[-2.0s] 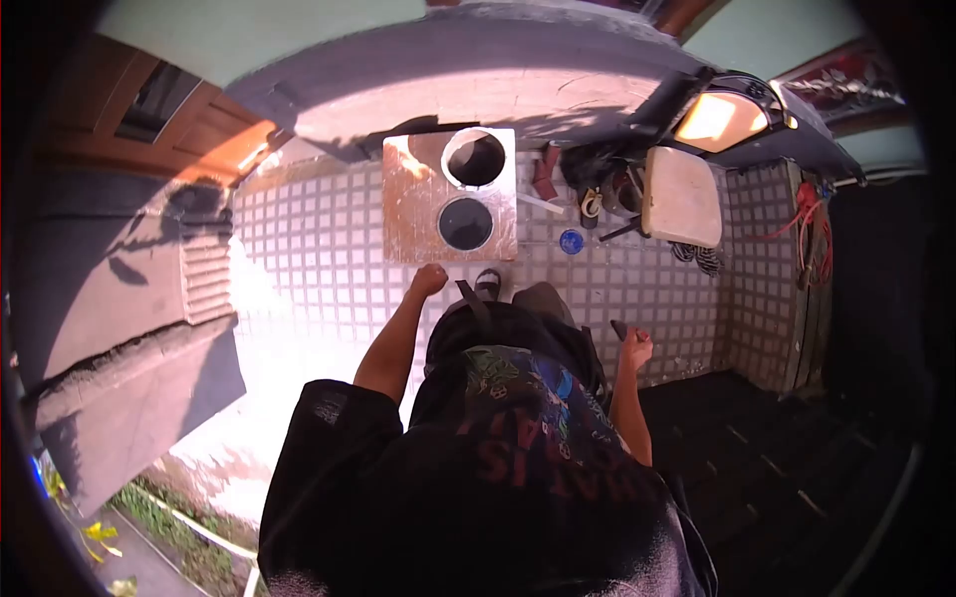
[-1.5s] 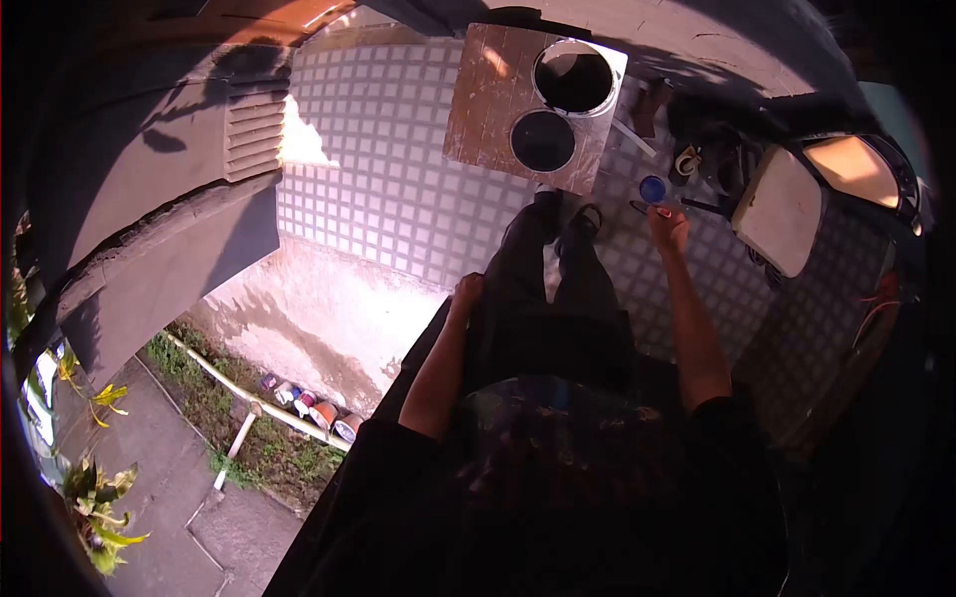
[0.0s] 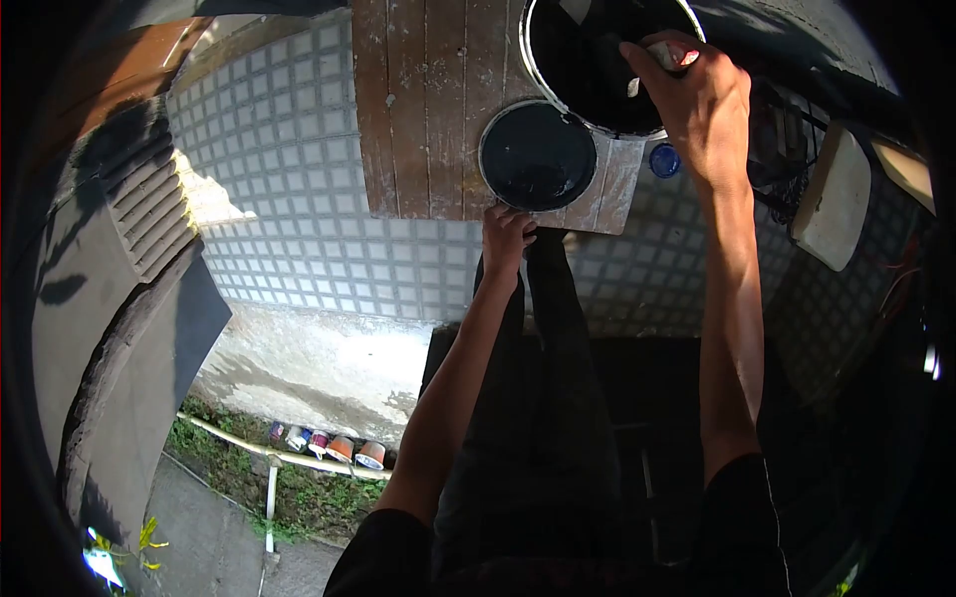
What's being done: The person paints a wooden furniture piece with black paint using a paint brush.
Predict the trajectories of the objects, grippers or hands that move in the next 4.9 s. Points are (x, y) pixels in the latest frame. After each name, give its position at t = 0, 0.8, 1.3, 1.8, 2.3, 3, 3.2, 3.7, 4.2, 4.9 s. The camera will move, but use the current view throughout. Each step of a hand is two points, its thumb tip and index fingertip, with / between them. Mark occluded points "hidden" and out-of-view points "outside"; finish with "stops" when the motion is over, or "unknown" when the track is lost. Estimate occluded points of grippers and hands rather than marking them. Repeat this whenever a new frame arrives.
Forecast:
paint brush with red-tipped handle: (645, 63) (726, 104) (610, 247) (571, 258) (571, 241) (571, 189) (569, 184) (579, 205) (620, 241) (589, 242)
left hand: (526, 213)/(515, 206) (521, 217)/(524, 201) (525, 224)/(527, 201) (537, 236)/(537, 208) (540, 241)/(539, 205) (554, 204)/(536, 205) (553, 200)/(535, 204) (549, 226)/(538, 209) (555, 240)/(549, 210) (560, 259)/(552, 211)
right hand: (629, 51)/(646, 51) (745, 103)/(747, 95) (609, 286)/(630, 260) (572, 279)/(569, 252) (570, 252)/(568, 228) (574, 196)/(571, 185) (571, 191)/(568, 180) (585, 214)/(581, 202) (633, 250)/(627, 242) (591, 238)/(595, 239)

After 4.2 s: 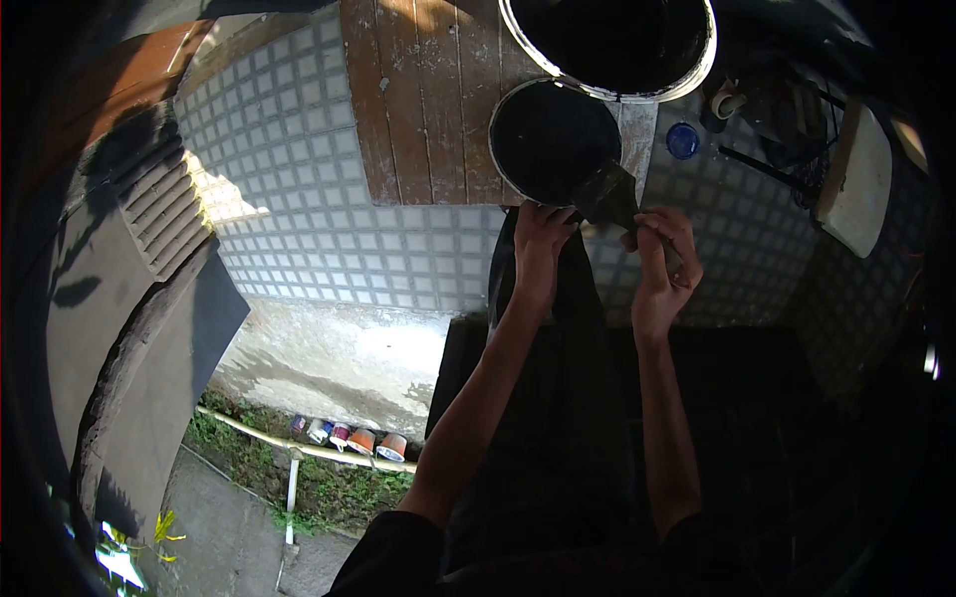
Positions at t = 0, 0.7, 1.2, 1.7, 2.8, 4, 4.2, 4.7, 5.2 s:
paint brush with red-tipped handle: (630, 218) (596, 220) (599, 165) (669, 218) (688, 450) (761, 569) (759, 586) outside outside
left hand: (561, 220)/(555, 188) (568, 240)/(558, 189) (567, 233)/(550, 178) (518, 205)/(517, 171) (659, 286)/(643, 283) (859, 315)/(853, 308) (855, 332)/(848, 328) (860, 364)/(856, 355) (858, 389)/(856, 382)
right hand: (646, 228)/(638, 218) (599, 215)/(603, 216) (594, 159)/(595, 170) (725, 223)/(703, 231) (672, 474)/(674, 459) (749, 579)/(750, 575) (750, 594)/(750, 590) outside outside

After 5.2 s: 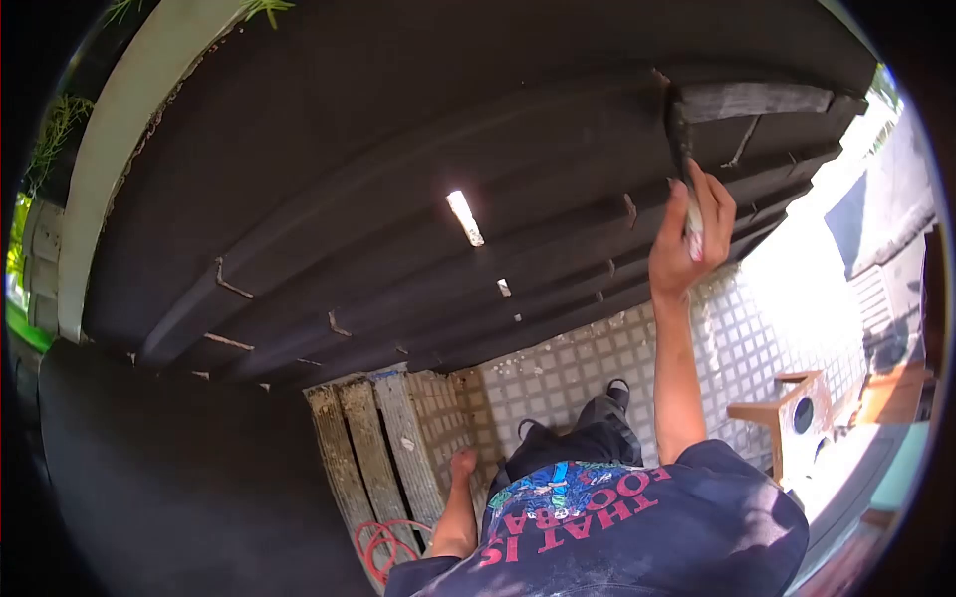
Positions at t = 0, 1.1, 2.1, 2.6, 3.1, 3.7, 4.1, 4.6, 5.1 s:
paint brush with red-tipped handle: (684, 167) (677, 162) (655, 162) (645, 167) (605, 201) (540, 241) (503, 230) (526, 199) (531, 187)
left hand: (472, 452)/(474, 451) (461, 383)/(447, 361) (463, 308)/(448, 268) (464, 307)/(448, 266) (466, 308)/(450, 266) (464, 309)/(448, 267) (469, 307)/(446, 269) (465, 315)/(446, 270) (469, 316)/(446, 270)
right hand: (681, 184)/(693, 165) (680, 184)/(688, 165) (647, 184)/(654, 164) (634, 194)/(643, 171) (608, 236)/(616, 216) (553, 271)/(556, 245) (502, 258)/(501, 232) (539, 221)/(539, 200) (533, 216)/(533, 188)

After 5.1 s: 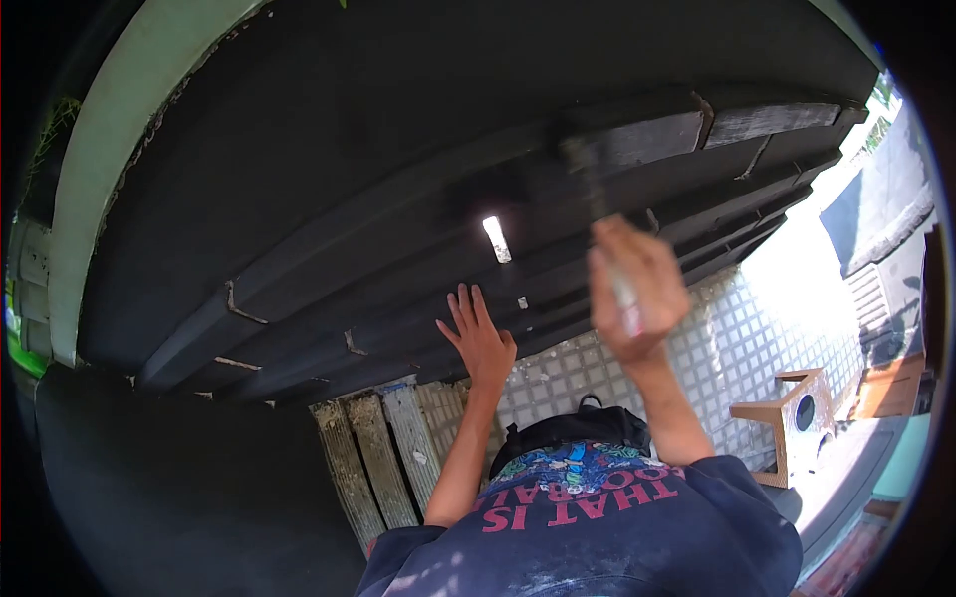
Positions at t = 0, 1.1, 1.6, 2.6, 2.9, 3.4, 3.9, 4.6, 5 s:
paint brush with red-tipped handle: (602, 221) (452, 304) (742, 188) (640, 223) (579, 253) (479, 283) (551, 262) (534, 237) (528, 266)
right hand: (603, 249)/(606, 223) (475, 339)/(469, 312) (742, 214)/(748, 202) (653, 253)/(659, 238) (580, 284)/(584, 266) (496, 302)/(493, 283) (561, 285)/(561, 264) (551, 260)/(550, 243) (536, 290)/(531, 272)

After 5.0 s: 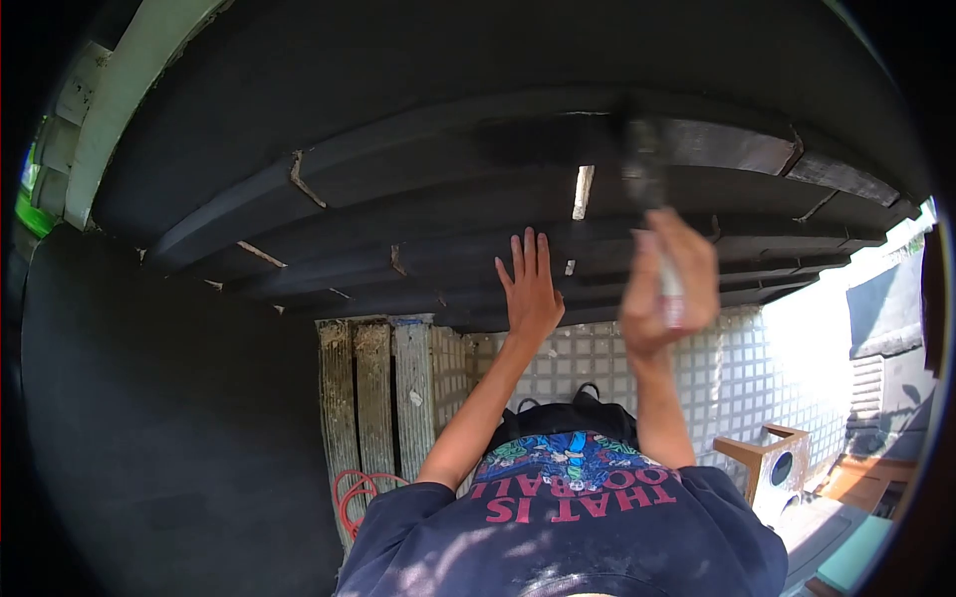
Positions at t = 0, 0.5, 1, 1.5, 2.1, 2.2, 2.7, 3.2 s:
paint brush with red-tipped handle: (654, 209) (643, 186) (502, 213) (690, 219) (462, 261) (503, 233) (671, 235) (474, 273)
left hand: (548, 289)/(539, 236) (548, 289)/(539, 236) (552, 286)/(540, 239) (546, 291)/(539, 236) (560, 285)/(542, 236) (552, 287)/(540, 238) (549, 292)/(540, 236) (545, 302)/(528, 267)
right hand: (654, 234)/(658, 216) (654, 214)/(658, 196) (501, 251)/(503, 225) (684, 257)/(691, 239) (482, 286)/(476, 266) (511, 271)/(509, 251) (663, 266)/(670, 251) (484, 304)/(481, 283)

